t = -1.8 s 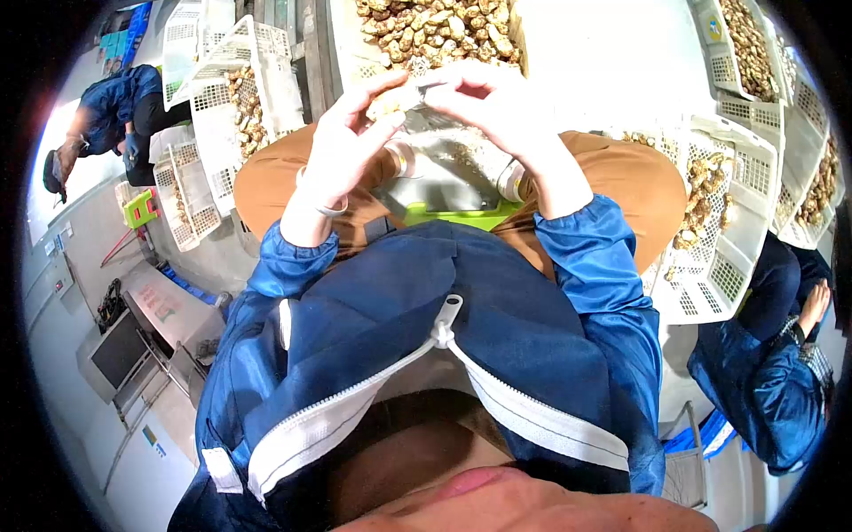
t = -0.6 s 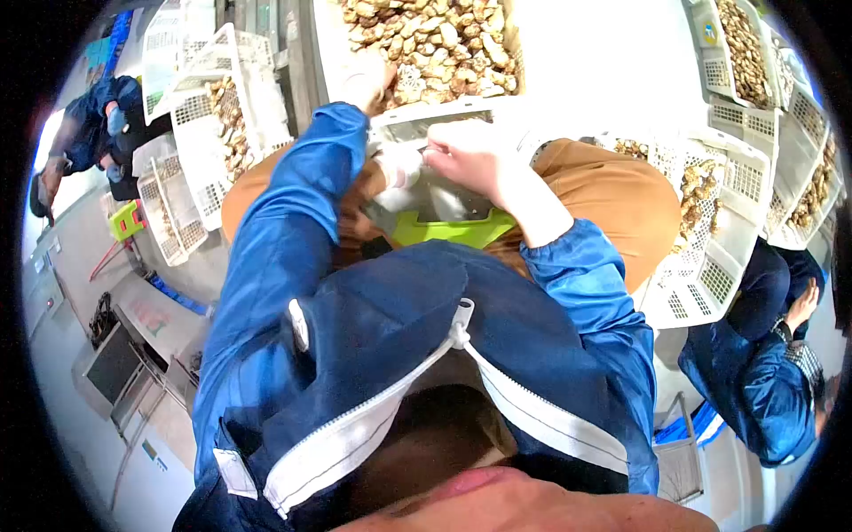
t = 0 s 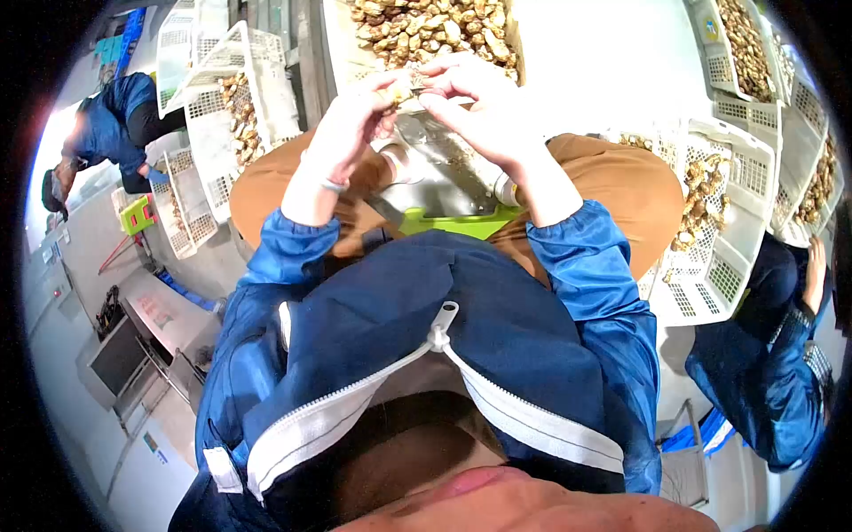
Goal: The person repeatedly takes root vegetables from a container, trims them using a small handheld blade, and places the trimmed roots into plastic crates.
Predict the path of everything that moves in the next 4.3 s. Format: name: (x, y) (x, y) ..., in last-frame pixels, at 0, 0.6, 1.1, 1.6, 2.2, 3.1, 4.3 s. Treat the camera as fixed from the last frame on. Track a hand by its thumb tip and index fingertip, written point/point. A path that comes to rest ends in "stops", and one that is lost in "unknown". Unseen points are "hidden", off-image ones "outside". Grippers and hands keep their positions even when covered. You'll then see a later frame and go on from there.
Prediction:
small metal blade: (421, 90) (435, 108) (419, 106) (438, 101) (419, 108) (407, 113) (406, 132)
stubby tan root: (398, 93) (398, 124) (394, 116) (400, 114) (399, 116) (383, 131) hidden
left hand: (388, 93)/(408, 75) (386, 120)/(409, 111) (379, 114)/(400, 115) (392, 117)/(404, 114) (392, 116)/(401, 109) (372, 109)/(399, 111) (383, 88)/(391, 67)
right hand: (430, 103)/(434, 99) (437, 124)/(432, 115) (425, 116)/(419, 113) (433, 111)/(434, 114) (424, 119)/(416, 113) (411, 121)/(408, 114) (411, 134)/(424, 132)

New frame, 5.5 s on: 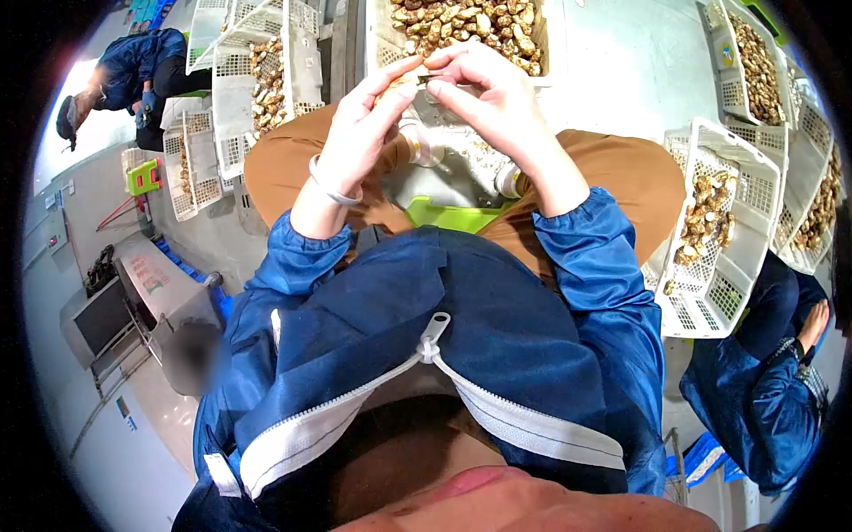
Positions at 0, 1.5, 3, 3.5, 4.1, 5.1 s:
elongated tan root: (401, 86) (396, 104) (400, 103) (381, 105) hidden hidden
left hand: (412, 88)/(423, 65) (381, 83)/(410, 97) (385, 81)/(419, 103) (364, 84)/(393, 102) (416, 45)/(414, 38) (409, 85)/(430, 71)
right hand: (438, 84)/(444, 85) (437, 90)/(434, 91) (433, 86)/(429, 86) (442, 83)/(450, 92) (446, 112)/(458, 113) (437, 95)/(443, 90)

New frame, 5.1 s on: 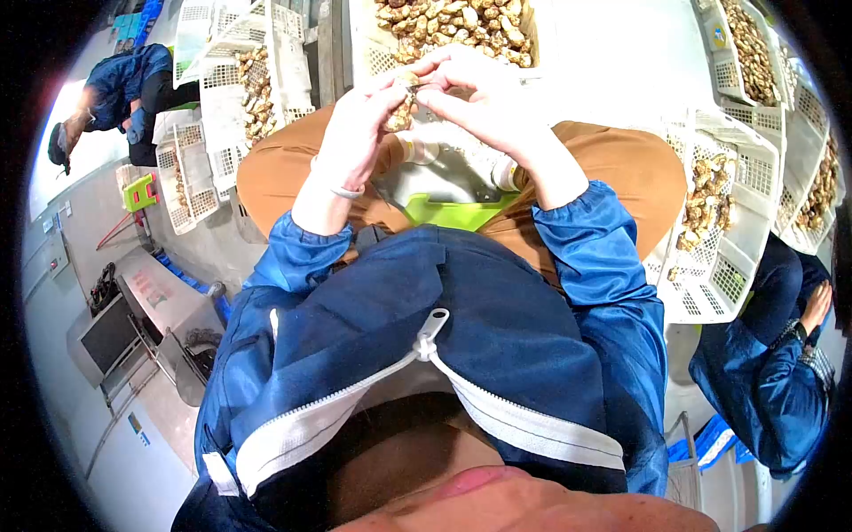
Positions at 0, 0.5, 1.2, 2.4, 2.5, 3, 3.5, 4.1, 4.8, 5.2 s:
small metal blade: (421, 88) (440, 65) (424, 76) (440, 112) (435, 113) (432, 91) (428, 66) (442, 62) (423, 83) (436, 64)
slender tan root: (401, 106) (405, 84) (398, 86) hidden hidden hidden hidden hidden hidden hidden
knobby brown root: hidden hidden hidden hidden hidden (406, 59) (398, 87) (400, 82) (399, 90) (397, 83)
left hand: (398, 87)/(418, 71) (417, 88)/(423, 64) (400, 93)/(409, 60) (255, 93)/(239, 73) (315, 53)/(310, 34) (407, 61)/(420, 50) (386, 85)/(392, 70) (411, 97)/(417, 60) (387, 103)/(406, 67) (397, 102)/(402, 80)
right hand: (427, 96)/(433, 90) (440, 79)/(436, 79) (428, 80)/(423, 80) (446, 110)/(463, 111) (439, 113)/(458, 115) (446, 96)/(458, 97) (433, 77)/(441, 75) (442, 77)/(445, 79) (429, 91)/(439, 92) (434, 77)/(436, 83)

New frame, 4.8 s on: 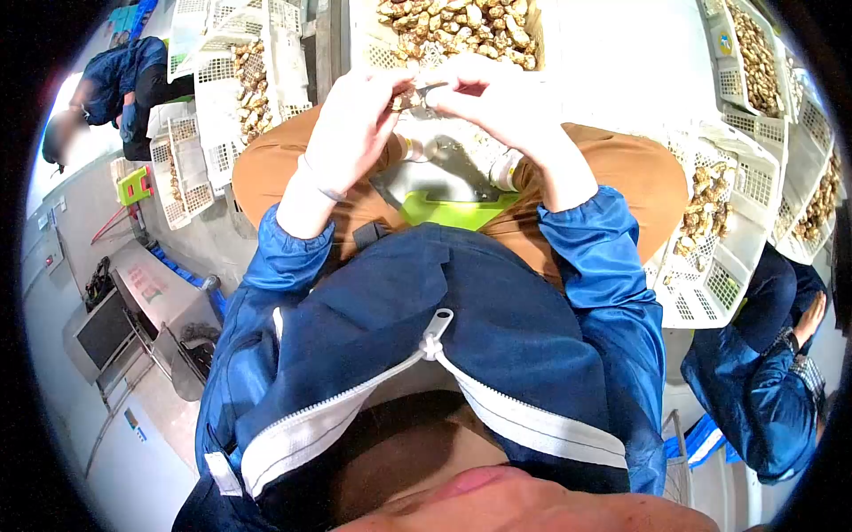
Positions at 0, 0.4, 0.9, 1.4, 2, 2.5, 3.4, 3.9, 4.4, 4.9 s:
small metal blade: (429, 90) (445, 74) (446, 73) (434, 87) (441, 117) (451, 102) (435, 82) (438, 77) (445, 68) (444, 75)
knobby brown root: (403, 97) (402, 89) (402, 116) (389, 124) (245, 94) hidden hidden hidden hidden hidden
left hand: (391, 110)/(411, 74) (402, 110)/(406, 86) (399, 93)/(416, 83) (389, 95)/(417, 95) (227, 107)/(248, 81) (420, 51)/(433, 38) (408, 93)/(421, 59) (415, 96)/(433, 55) (409, 100)/(411, 37) (413, 99)/(417, 47)
right hand: (435, 100)/(445, 100) (442, 88)/(444, 93) (444, 88)/(451, 91) (443, 97)/(452, 98) (449, 121)/(466, 121) (457, 103)/(468, 106) (446, 93)/(447, 91) (449, 86)/(442, 77) (446, 80)/(441, 79) (444, 88)/(453, 92)

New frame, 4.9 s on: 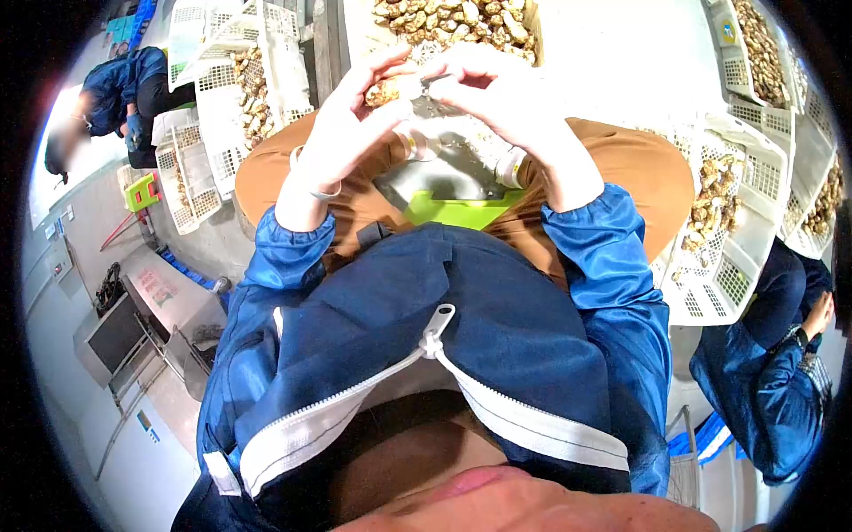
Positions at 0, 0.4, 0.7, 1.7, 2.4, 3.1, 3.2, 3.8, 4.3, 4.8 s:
small metal blade: (434, 80) (427, 83) (437, 75) (428, 77) (435, 74) (437, 72) (424, 83) (432, 112) (435, 102) (423, 73)
left hand: (404, 106)/(406, 52) (400, 104)/(401, 54) (401, 105)/(405, 52) (402, 106)/(406, 72) (401, 109)/(403, 67) (400, 105)/(405, 63) (401, 106)/(406, 66) (264, 69)/(280, 60) (397, 56)/(402, 44) (392, 80)/(406, 53)
right hand: (435, 93)/(445, 96) (434, 95)/(438, 92) (437, 91)/(439, 89) (433, 95)/(432, 91) (434, 89)/(427, 82) (436, 80)/(425, 76) (434, 87)/(424, 83) (436, 121)/(457, 125) (443, 102)/(450, 101) (433, 87)/(436, 80)

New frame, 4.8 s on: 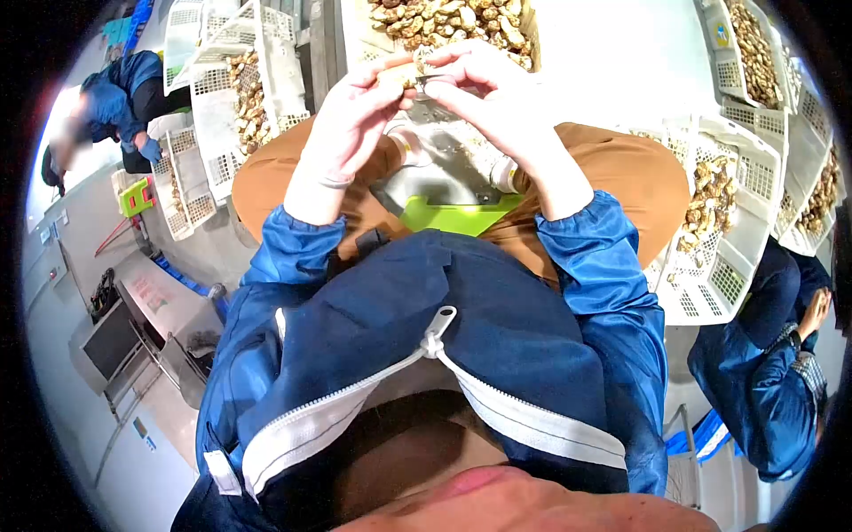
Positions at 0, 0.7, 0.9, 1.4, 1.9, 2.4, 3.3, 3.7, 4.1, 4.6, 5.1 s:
small metal blade: (425, 78) (435, 89) (434, 86) (437, 83) (444, 78) (445, 77) (420, 85) (430, 89) (421, 98) (434, 84) (424, 93)
oval yellowish root: (399, 78) (415, 83) (411, 87) (400, 98) (402, 101) (403, 90) (392, 89) (400, 96) stops
left hand: (394, 86)/(407, 59) (415, 86)/(427, 61) (411, 97)/(419, 72) (413, 116)/(418, 76) (417, 118)/(420, 82) (407, 105)/(403, 62) (401, 103)/(399, 74) (407, 111)/(415, 76) (399, 107)/(414, 72) (405, 117)/(412, 84) (411, 108)/(417, 69)
right hand: (435, 92)/(438, 86) (446, 97)/(445, 91) (445, 97)/(443, 93) (440, 96)/(435, 92) (441, 94)/(438, 92) (445, 90)/(442, 88) (427, 95)/(428, 94) (435, 97)/(426, 89) (429, 102)/(425, 101) (435, 97)/(436, 102) (431, 101)/(433, 100)

